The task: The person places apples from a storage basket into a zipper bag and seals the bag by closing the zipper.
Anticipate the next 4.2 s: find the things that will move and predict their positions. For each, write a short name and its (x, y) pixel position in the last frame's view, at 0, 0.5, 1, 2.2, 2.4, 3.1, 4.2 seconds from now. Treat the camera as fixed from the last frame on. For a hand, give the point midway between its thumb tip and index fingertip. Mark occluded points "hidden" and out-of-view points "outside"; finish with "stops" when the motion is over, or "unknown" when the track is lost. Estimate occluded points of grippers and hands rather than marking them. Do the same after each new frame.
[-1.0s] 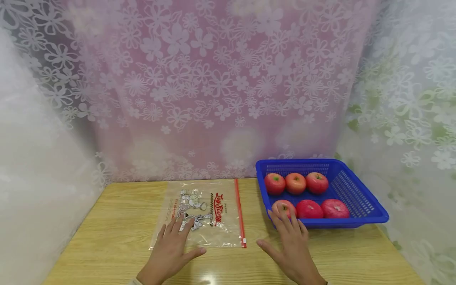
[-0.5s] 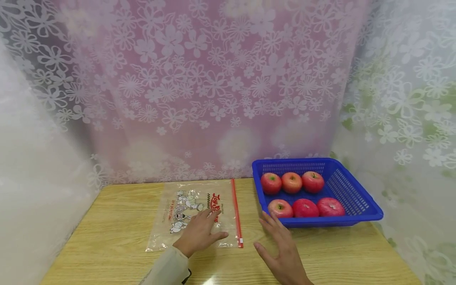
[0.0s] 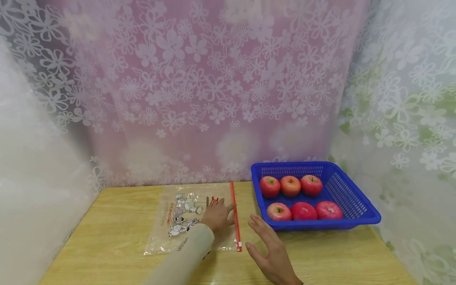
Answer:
clear plastic bag with red zipper: (195, 218) (194, 217) (189, 219) (181, 222) (181, 222) (184, 223) (185, 217)
left hand: (241, 213) (240, 213) (230, 209) (217, 206) (217, 205) (204, 199) (184, 196)
right hand: (252, 231) (246, 228) (243, 225) (228, 209) (226, 210) (226, 205) (227, 204)

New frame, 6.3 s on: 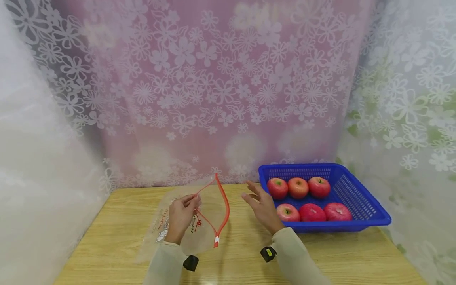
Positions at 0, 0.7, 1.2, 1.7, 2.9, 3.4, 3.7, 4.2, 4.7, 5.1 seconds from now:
right hand: (248, 187) (277, 183) (302, 182) (320, 185) unknown

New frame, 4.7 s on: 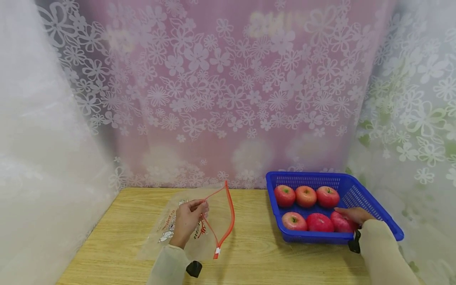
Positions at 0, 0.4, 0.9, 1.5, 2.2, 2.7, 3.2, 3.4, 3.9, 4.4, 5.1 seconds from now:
pinkish-red apple: (344, 222) (343, 220) (344, 218) (339, 213) (334, 207) (317, 203) (301, 202) (294, 200) (274, 199) (255, 200) (235, 201)

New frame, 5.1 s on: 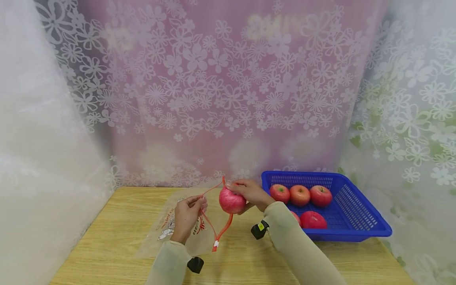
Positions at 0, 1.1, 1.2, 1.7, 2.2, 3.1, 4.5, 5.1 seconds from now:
pinkish-red apple: (232, 199) (213, 212) (210, 212) (196, 220) stops
left hand: (209, 196) (209, 192) (208, 192) (203, 190) stops
right hand: (231, 186) (229, 192) (230, 191) (242, 185) (258, 184) (284, 188) (310, 194) (311, 204)

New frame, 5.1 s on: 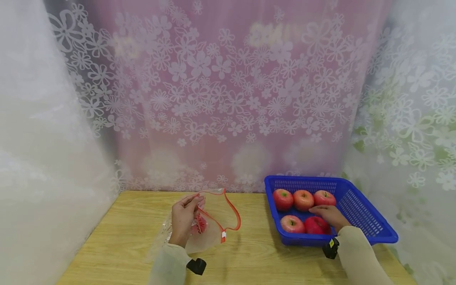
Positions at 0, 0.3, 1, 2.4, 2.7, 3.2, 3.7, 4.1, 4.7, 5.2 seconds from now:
deep red apple: (316, 226) (315, 225) (315, 226) (314, 225) (315, 224) (315, 219) (313, 211) (307, 206) (298, 203) (285, 202)
right hand: (314, 209) (313, 213) (312, 219) (312, 214) (313, 211) (316, 202) (312, 196) (305, 190) (293, 185) (279, 183)

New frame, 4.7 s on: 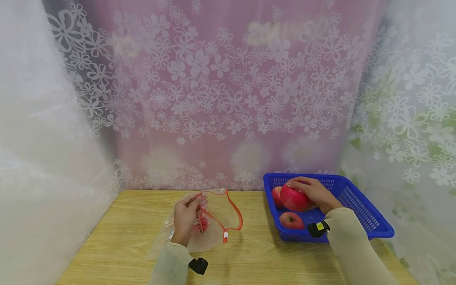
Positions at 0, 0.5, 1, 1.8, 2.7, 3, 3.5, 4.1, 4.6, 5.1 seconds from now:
clear plastic bag with red zipper: (197, 222) (198, 222) (200, 221) (200, 221) (204, 221) (205, 221) (207, 220) (207, 219) stops
deep red apple: (295, 197) (281, 196) (268, 196) (245, 202) (232, 204) (232, 204) (234, 203) (225, 208) (218, 214) (216, 214)
right hand: (291, 182) (277, 180) (265, 181) (241, 190) (229, 192) (230, 193) (232, 191) (230, 193) (233, 190) (240, 188)

